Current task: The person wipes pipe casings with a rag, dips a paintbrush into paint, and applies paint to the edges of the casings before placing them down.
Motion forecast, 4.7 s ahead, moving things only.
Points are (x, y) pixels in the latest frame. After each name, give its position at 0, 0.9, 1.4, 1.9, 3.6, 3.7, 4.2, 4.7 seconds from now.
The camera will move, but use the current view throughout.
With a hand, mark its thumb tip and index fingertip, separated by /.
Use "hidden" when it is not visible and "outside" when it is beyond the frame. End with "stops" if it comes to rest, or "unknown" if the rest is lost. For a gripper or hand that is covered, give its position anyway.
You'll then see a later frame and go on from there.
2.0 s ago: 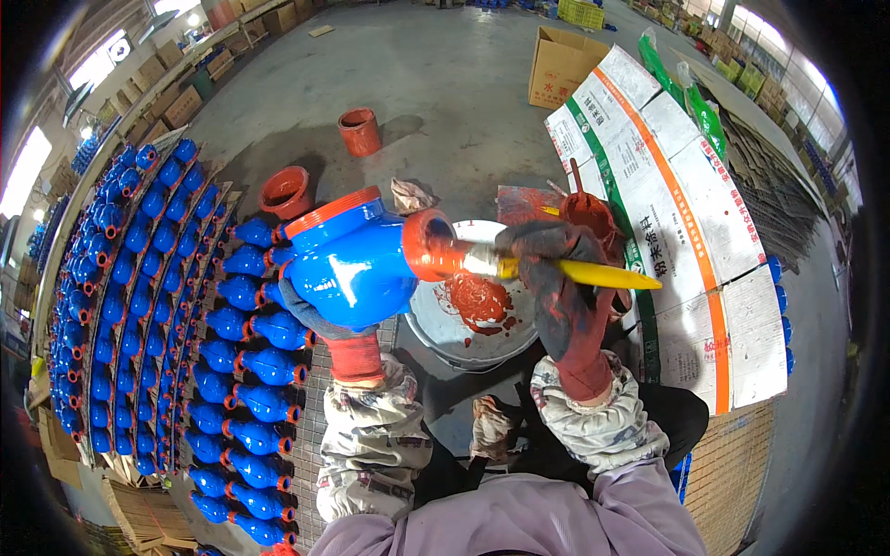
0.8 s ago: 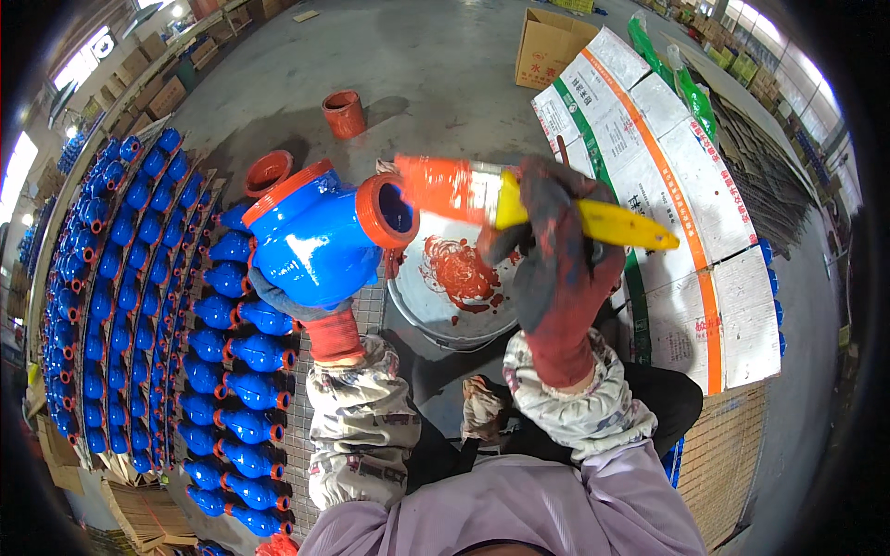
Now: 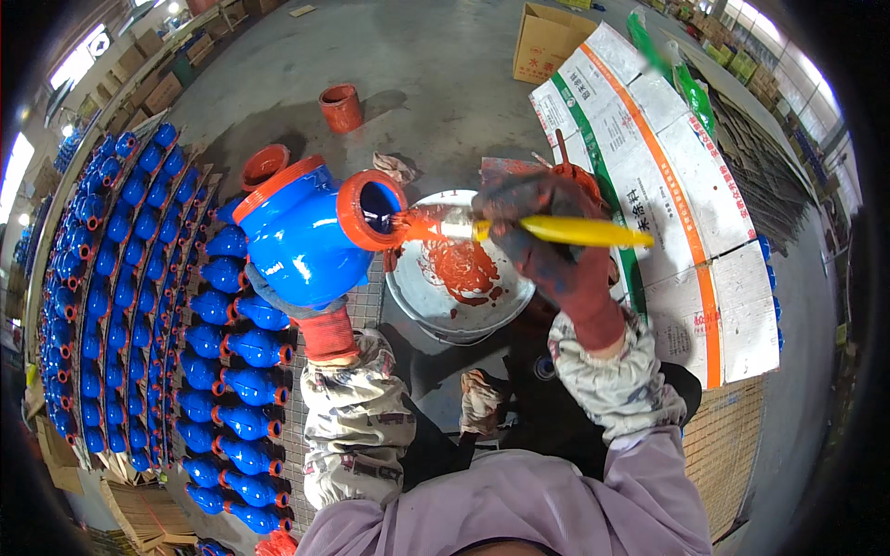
blue pipe casing: (309, 239) (335, 230) (290, 253) (182, 272) (341, 272) stops
yellow-handled paintbrush: (517, 228) (530, 256) (481, 293) stops
white cardboard sheet with orange and green stripes: (667, 202) (667, 202) (667, 202) (667, 202) (667, 202) (667, 202) (667, 202) (721, 245)
left hand: (300, 250)/(275, 218) (255, 267)/(264, 246) (213, 298)/(218, 273) (174, 307)/(145, 311) (296, 381)/(306, 369) (287, 372)/(288, 359) (696, 261)/(712, 215) (747, 318)/(768, 315)
right hand: (501, 232)/(506, 207) (508, 258)/(507, 240) (386, 250)/(360, 172) (229, 223)/(199, 203) (364, 154)/(323, 121) (577, 95)/(550, 61) (776, 403)/(776, 392) (730, 385)/(726, 368)

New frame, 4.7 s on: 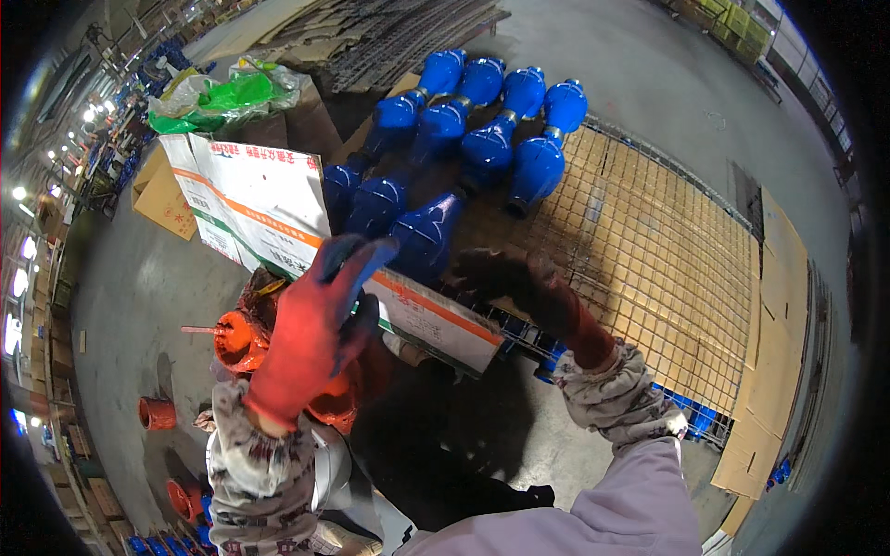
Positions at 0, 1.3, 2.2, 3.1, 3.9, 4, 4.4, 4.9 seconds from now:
yellow-handled paintbrush: (277, 499) (277, 499) (277, 499) (280, 500) (229, 332) (227, 332) (236, 330) (236, 344)
blue pipe casing: (424, 236) (612, 420) outside (230, 549) (189, 530) (185, 527) (185, 527) (190, 543)
white cardboard sheet with orange and green stripes: (299, 236) (253, 275) stops
left hand: (366, 303)/(386, 247) outside/(146, 537) (223, 540)/(187, 532) (220, 552)/(207, 546) (225, 525)/(195, 515) (226, 529)/(196, 514) (230, 541)/(192, 516) (222, 531)/(191, 510)
right hand: (517, 286)/(492, 273) (643, 334)/(625, 289) (215, 555)/(176, 547) (287, 499)/(283, 502) (223, 334)/(225, 322) (224, 337)/(224, 325) (234, 342)/(237, 329) (232, 349)/(234, 339)

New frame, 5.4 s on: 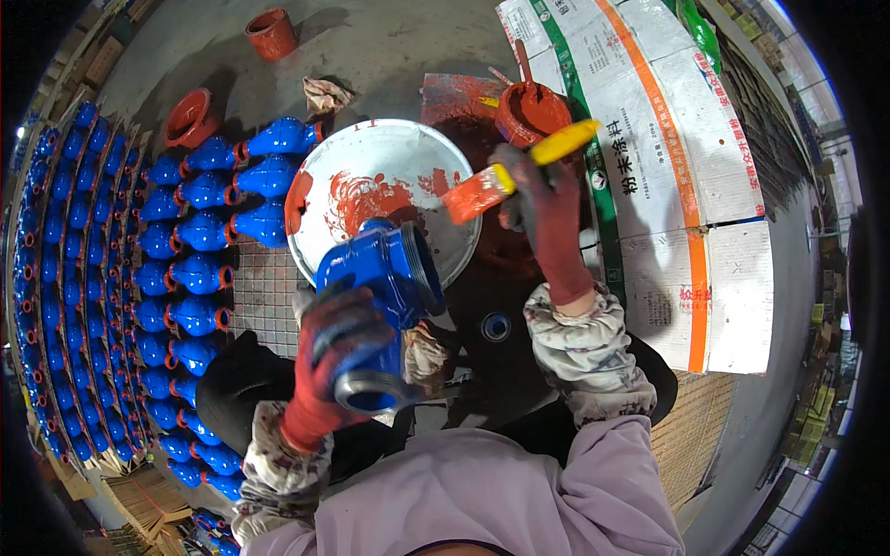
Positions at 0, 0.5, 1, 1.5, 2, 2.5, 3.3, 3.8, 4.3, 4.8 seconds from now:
yellow-handled paintbrush: (517, 170) (437, 162) (500, 192) (471, 289) (465, 251) (477, 172) (486, 178) (448, 282) (645, 341) (720, 239)
blue pipe casing: (373, 299) (384, 309) (367, 274) (314, 218) (322, 247) (350, 262) (328, 277) (303, 272) (319, 290) (303, 332)
left hand: (407, 389)/(386, 332) (416, 402)/(418, 369) (412, 335)/(382, 269) (290, 240)/(242, 191) (208, 258)/(240, 212) (235, 257)/(268, 207) (239, 303)/(275, 240) (182, 296)/(212, 208) (191, 278)/(205, 212) (183, 277)/(216, 212)
right hand: (521, 153)/(500, 154) (412, 173)/(432, 180) (430, 198)/(444, 164) (418, 293)/(425, 236) (404, 260)/(402, 222) (453, 169)/(449, 154) (450, 177)/(443, 136) (349, 320)/(311, 313) (578, 458)/(577, 423) (741, 263)/(731, 214)

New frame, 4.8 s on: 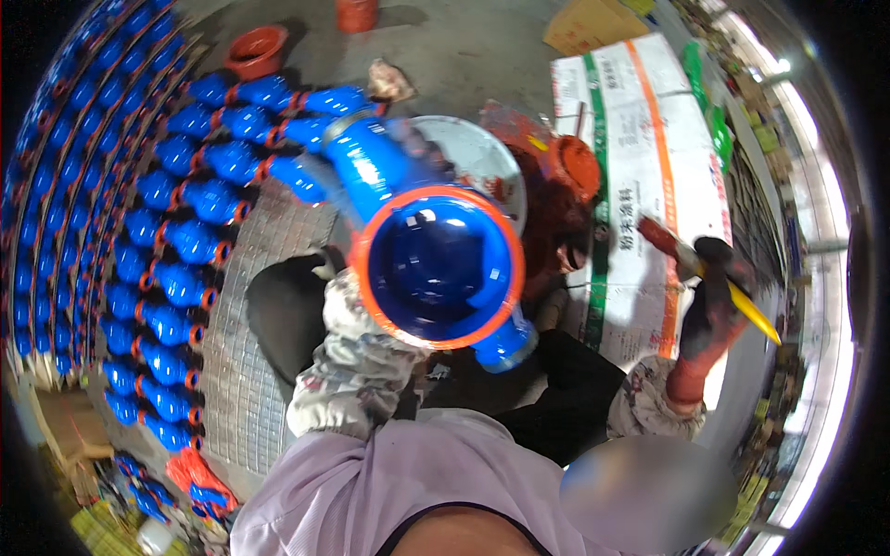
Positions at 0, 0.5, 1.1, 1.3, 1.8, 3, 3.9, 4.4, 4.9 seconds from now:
yellow-handled paintbrush: (709, 278) (646, 206) (626, 193) (596, 196) (454, 179) (524, 204) (512, 199) (520, 238) (505, 185)
blue pipe casing: (428, 253) (490, 186) (500, 221) (486, 266) (483, 293) (478, 300) (465, 293) (443, 259) (367, 237)
left hand: (309, 163)/(411, 123) (486, 177)/(453, 131) (501, 274)/(503, 199) (487, 354)/(510, 301) (489, 384)/(515, 375) (485, 387)/(509, 377) (468, 376)/(497, 367) (444, 340)/(411, 283) (333, 261)/(301, 225)
right hand: (723, 282)/(721, 256) (645, 203)/(641, 200) (642, 197)/(627, 182) (604, 188)/(587, 180) (452, 203)/(451, 194) (521, 209)/(514, 192) (502, 211)/(500, 185) (511, 241)/(517, 222) (498, 187)/(496, 180)

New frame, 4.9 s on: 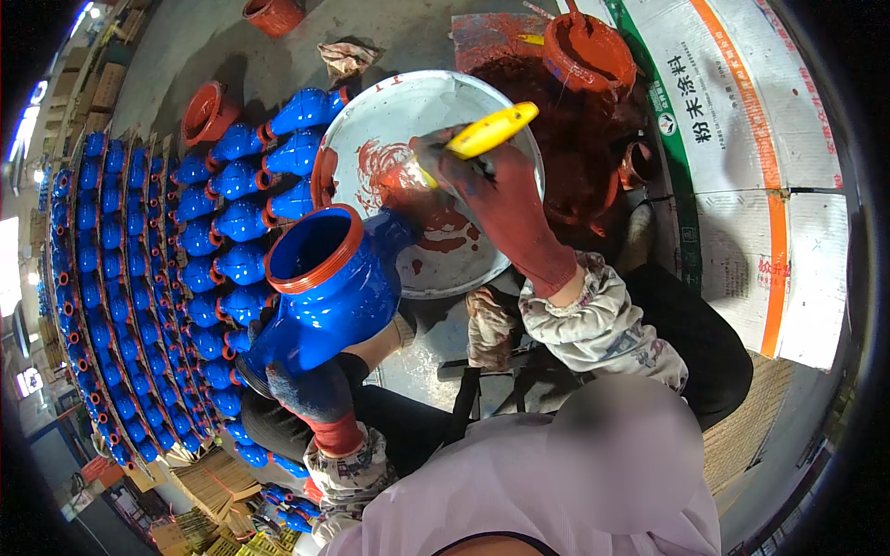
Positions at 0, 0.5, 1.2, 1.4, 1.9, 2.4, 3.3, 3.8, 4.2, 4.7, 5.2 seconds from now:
yellow-handled paintbrush: (452, 150) (456, 190) (480, 197) (480, 183) (469, 186) (469, 198) (469, 132) (482, 215) (562, 249) (747, 67) outside
blue pipe casing: (331, 295) (325, 291) (313, 234) (315, 214) (298, 180) (300, 167) (305, 174) (313, 198) (336, 200) (436, 194) (484, 195)
left hand: (301, 346)/(260, 324) (291, 339)/(251, 320) (264, 273)/(225, 236) (261, 229)/(228, 184) (197, 183)/(212, 152) (205, 155)/(231, 118) (209, 166)/(219, 128) (250, 192)/(222, 157) (286, 177)/(262, 133) (527, 216)/(415, 131) (582, 218)/(540, 117)
right hand: (439, 163)/(438, 148) (434, 201)/(434, 185) (467, 199)/(466, 188) (464, 189)/(461, 181) (452, 186)/(458, 174) (446, 198)/(461, 179) (452, 134)/(454, 121) (459, 210)/(467, 199) (551, 248)/(556, 223) (762, 55)/(695, 5) (523, 14)/outside

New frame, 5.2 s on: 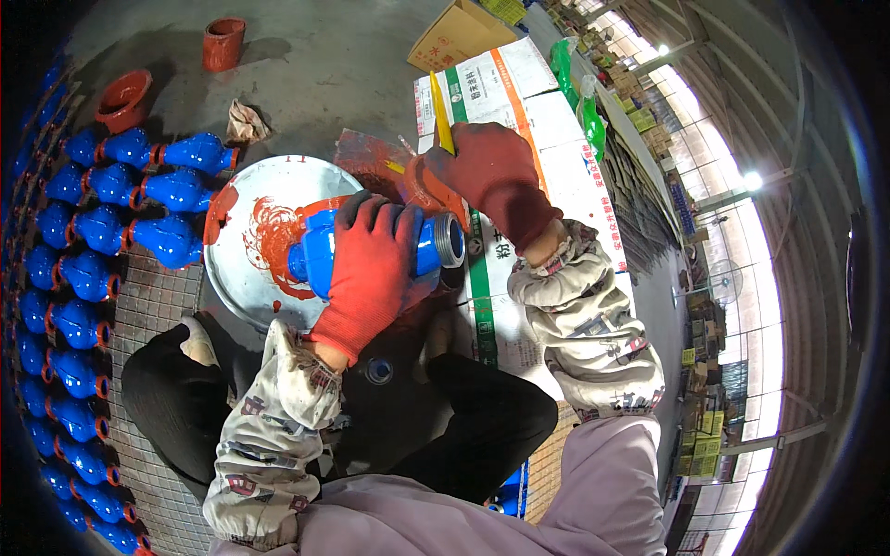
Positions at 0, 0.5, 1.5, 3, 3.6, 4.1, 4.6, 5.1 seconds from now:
yellow-handled paintbrush: (442, 139) (426, 137) (490, 269) (379, 290) (428, 260) (401, 248) (406, 212) (440, 160)
blue pipe casing: (364, 250) (364, 244) (343, 223) (281, 191) (307, 216) (300, 217) (304, 222) (289, 219)
left hand: (423, 276)/(417, 207) (425, 265)/(411, 203) (381, 240)/(362, 156) (313, 215)/(273, 162) (335, 221)/(305, 153) (319, 223)/(298, 152) (308, 232)/(305, 164) (294, 221)/(278, 170)
right hand: (429, 149)/(460, 147) (412, 162)/(435, 147) (472, 266)/(488, 247) (347, 287)/(376, 270) (408, 259)/(424, 236) (378, 253)/(396, 225) (395, 230)/(413, 193) (445, 173)/(440, 157)

